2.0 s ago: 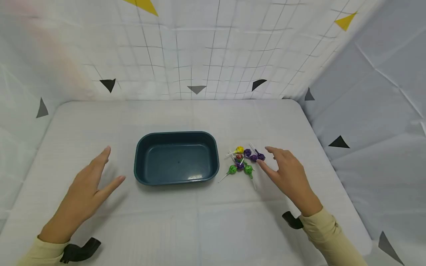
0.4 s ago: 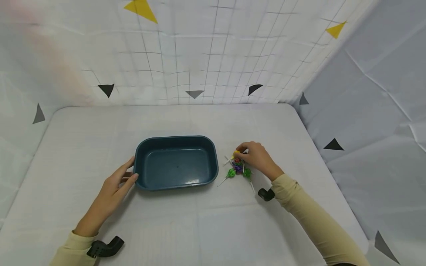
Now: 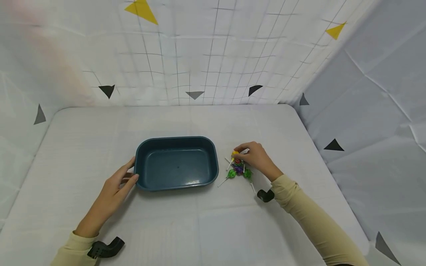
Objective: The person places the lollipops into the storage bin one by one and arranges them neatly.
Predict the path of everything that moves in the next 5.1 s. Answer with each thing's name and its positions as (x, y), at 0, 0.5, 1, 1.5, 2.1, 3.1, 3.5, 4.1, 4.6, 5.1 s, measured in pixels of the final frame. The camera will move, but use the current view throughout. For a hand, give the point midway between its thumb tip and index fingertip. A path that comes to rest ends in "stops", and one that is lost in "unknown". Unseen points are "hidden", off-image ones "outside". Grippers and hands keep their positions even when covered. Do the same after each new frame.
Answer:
yellow lollipop: (235, 155) (233, 154) (231, 154) (228, 155) (222, 154) (212, 154) (209, 153) (204, 152) (200, 153) (197, 152)
right hand: (238, 154) (237, 153) (234, 153) (231, 153) (225, 153) (214, 152) (211, 152) (207, 151) (203, 151) (200, 150)

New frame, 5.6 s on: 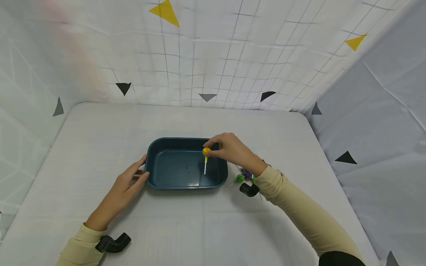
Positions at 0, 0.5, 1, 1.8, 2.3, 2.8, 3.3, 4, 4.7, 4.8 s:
yellow lollipop: (206, 154) (202, 153) (198, 154) (193, 149) (189, 149) (183, 152) (180, 153) (172, 153) (163, 155) (162, 155)
right hand: (209, 153) (205, 152) (200, 152) (195, 148) (191, 148) (185, 151) (181, 152) (174, 151) (164, 153) (163, 153)

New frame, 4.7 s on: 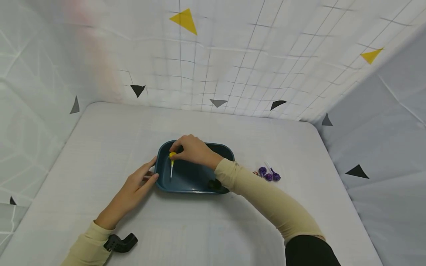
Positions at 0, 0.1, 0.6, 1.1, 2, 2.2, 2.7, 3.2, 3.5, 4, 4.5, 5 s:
right hand: (174, 156) (173, 156) (170, 157) (169, 159) (168, 161) (169, 160) (169, 160) (169, 160) (170, 160) (171, 158) (180, 154) (194, 152)

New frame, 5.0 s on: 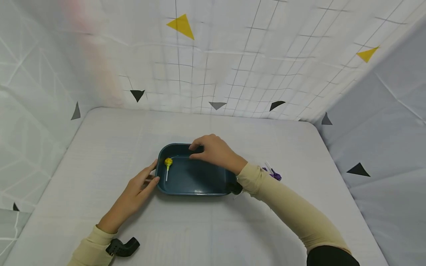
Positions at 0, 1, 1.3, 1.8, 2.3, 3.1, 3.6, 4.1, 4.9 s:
right hand: (194, 154) (220, 153) (229, 155) (244, 159) (257, 161) (267, 168) (267, 170) (267, 169) (267, 164)

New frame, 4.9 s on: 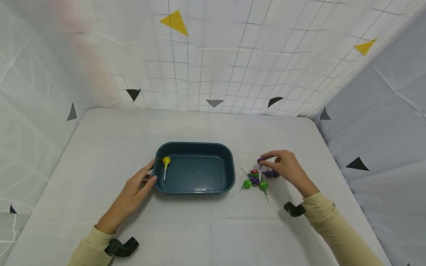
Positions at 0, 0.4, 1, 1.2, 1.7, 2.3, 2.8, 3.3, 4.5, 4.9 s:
purple lollipop: (260, 163) (257, 160) (251, 159) (247, 157) (240, 156) (231, 156) (222, 157) (215, 158) (201, 157) (195, 156)
right hand: (265, 161) (261, 158) (255, 157) (252, 156) (243, 154) (234, 155) (225, 156) (219, 157) (204, 156) (198, 155)

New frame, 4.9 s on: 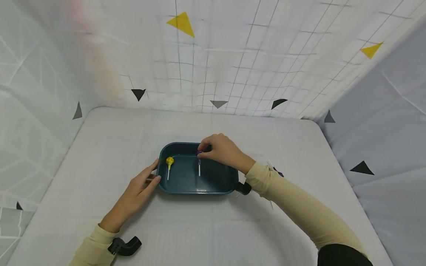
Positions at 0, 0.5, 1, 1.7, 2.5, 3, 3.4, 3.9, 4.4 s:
purple lollipop: (199, 156) (196, 157) (192, 157) (185, 159) (179, 161) stops
right hand: (202, 155) (198, 156) (195, 154) (188, 157) (181, 160) stops

